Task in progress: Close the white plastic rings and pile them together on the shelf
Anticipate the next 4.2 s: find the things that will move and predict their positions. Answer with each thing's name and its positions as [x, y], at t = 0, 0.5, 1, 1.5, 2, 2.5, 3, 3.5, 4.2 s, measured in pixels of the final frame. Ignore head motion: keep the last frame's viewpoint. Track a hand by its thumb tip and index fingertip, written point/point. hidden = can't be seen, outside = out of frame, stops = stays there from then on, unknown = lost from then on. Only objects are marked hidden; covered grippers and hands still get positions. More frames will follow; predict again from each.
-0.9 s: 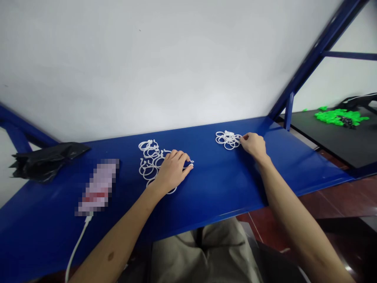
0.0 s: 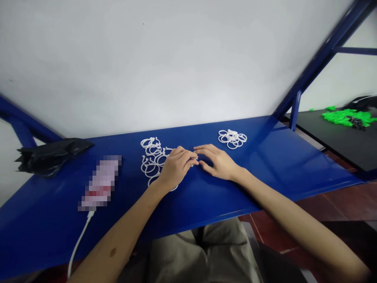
white plastic ring: [193, 160] [196, 169] [199, 164] [236, 138] [234, 139] hidden hidden hidden hidden
white plastic ring: [171, 185] [171, 185] [171, 185] [171, 185] [179, 173] [191, 166] [197, 164] [197, 169] [232, 137]
left hand: [197, 159]/[196, 159] [194, 156]/[194, 163] [193, 156]/[192, 158] [179, 176]/[181, 169] [183, 164]/[179, 168] [192, 161]/[192, 162] [197, 164]/[197, 157] [190, 160]/[193, 165] [173, 153]/[172, 150]
right hand: [200, 162]/[194, 155] [199, 164]/[200, 170] [201, 158]/[199, 161] [235, 134]/[232, 133] [232, 136]/[230, 135] [199, 158]/[197, 154] [200, 159]/[197, 157] [199, 165]/[197, 168] [229, 132]/[229, 133]

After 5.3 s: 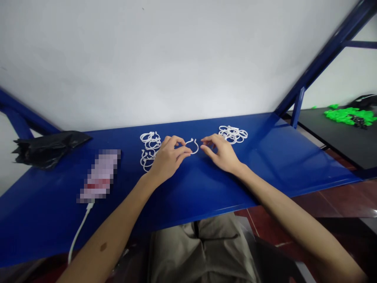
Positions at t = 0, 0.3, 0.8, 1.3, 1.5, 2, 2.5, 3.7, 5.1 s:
white plastic ring: [191, 147] [197, 155] [199, 165] [197, 164] [196, 164] [196, 168] [227, 129] hidden hidden
white plastic ring: hidden [162, 155] [162, 155] [162, 155] [162, 155] [162, 155] [164, 152] [182, 157] [193, 153]
left hand: [188, 152]/[190, 152] [197, 158]/[198, 148] [194, 152]/[192, 158] [196, 151]/[193, 156] [194, 152]/[193, 157] [196, 156]/[194, 159] [170, 150]/[166, 149] [186, 146]/[182, 148] [192, 152]/[191, 153]
right hand: [202, 146]/[202, 144] [200, 153]/[198, 152] [196, 158]/[197, 160] [194, 156]/[197, 159] [194, 157]/[196, 160] [194, 162]/[196, 165] [226, 125]/[226, 127] [186, 155]/[188, 152] [195, 150]/[193, 143]

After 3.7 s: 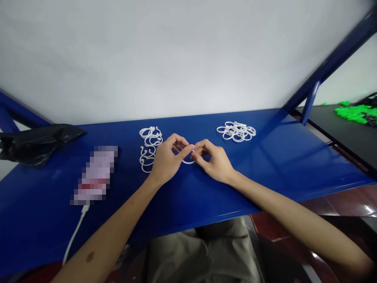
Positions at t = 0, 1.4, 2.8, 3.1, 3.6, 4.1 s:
white plastic ring: [188, 156] [200, 152] [236, 120] hidden hidden hidden
white plastic ring: hidden hidden [156, 133] [177, 144] [196, 154] [196, 148]
left hand: [192, 144]/[187, 146] [199, 150]/[197, 151] [158, 136]/[161, 133] [183, 142]/[184, 139] [192, 148]/[192, 150] [192, 147]/[188, 148]
right hand: [192, 154]/[194, 150] [202, 148]/[199, 140] [232, 116]/[231, 118] [198, 144]/[197, 137] [190, 163]/[191, 149] [197, 151]/[195, 146]

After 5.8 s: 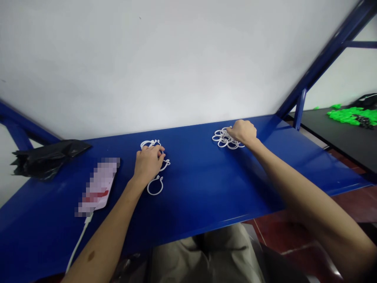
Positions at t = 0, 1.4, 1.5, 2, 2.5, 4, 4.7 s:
white plastic ring: [160, 154] [192, 164] [188, 161] [191, 170] [195, 162] [237, 146] [235, 150]
white plastic ring: hidden [156, 146] [156, 146] [156, 146] [156, 146] [165, 151] [181, 150]
white plastic ring: hidden [147, 146] [147, 146] [147, 146] [147, 146] hidden [177, 153]
left hand: [163, 154]/[165, 151] [189, 155]/[186, 157] [187, 154]/[183, 155] [192, 160]/[184, 161] [192, 158]/[189, 164] [168, 155]/[167, 154] [181, 153]/[180, 156]

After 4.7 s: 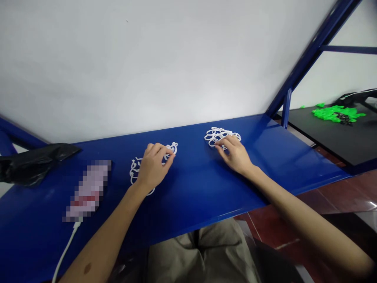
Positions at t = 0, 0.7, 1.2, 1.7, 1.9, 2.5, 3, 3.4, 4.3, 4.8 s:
white plastic ring: [171, 149] [187, 160] [187, 163] [189, 168] [189, 171] [231, 140] [236, 143] [235, 146] hidden hidden
white plastic ring: [167, 153] [179, 158] [173, 157] [173, 157] [173, 157] [175, 156] [175, 158] [176, 156] [185, 163] [187, 166]
left hand: [172, 153]/[171, 156] [179, 163]/[178, 163] [180, 159]/[183, 154] [182, 162]/[184, 162] [180, 162]/[185, 164] [175, 162]/[177, 159] [177, 161]/[176, 160] [179, 160]/[177, 156] [186, 161]/[187, 152] [187, 162]/[188, 161]
right hand: [217, 146]/[214, 147] [189, 155]/[187, 157] [188, 157]/[185, 158] [189, 162]/[186, 166] [188, 166]/[187, 170] [232, 140]/[228, 138] [236, 144]/[236, 145] [239, 140]/[238, 143] [190, 163]/[190, 165] [189, 162]/[188, 164]

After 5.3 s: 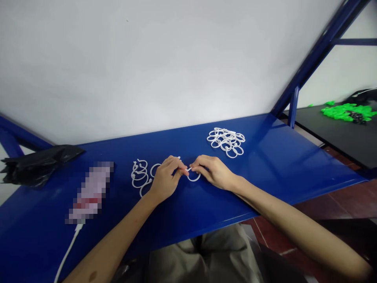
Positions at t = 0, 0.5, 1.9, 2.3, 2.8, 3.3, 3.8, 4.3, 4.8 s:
white plastic ring: [194, 174] [241, 144] hidden hidden hidden hidden hidden hidden hidden
white plastic ring: hidden [175, 163] [180, 164] [187, 167] [190, 178] [202, 151] [244, 138] hidden hidden
white plastic ring: hidden hidden [156, 171] [156, 171] [156, 171] [158, 169] [161, 167] [173, 165] [189, 166]
left hand: [186, 165]/[185, 172] [179, 165]/[177, 158] [183, 163]/[184, 162] [186, 164]/[183, 163] [184, 165]/[185, 171] [183, 162]/[182, 157] [162, 167]/[171, 162] [172, 159]/[171, 159] [191, 168]/[187, 165]
right hand: [194, 167]/[192, 171] [241, 141]/[237, 141] [191, 166]/[190, 158] [191, 165]/[188, 166] [193, 171]/[188, 177] [207, 145]/[204, 145] [244, 135]/[244, 133] [245, 125]/[243, 127] [195, 167]/[190, 162]

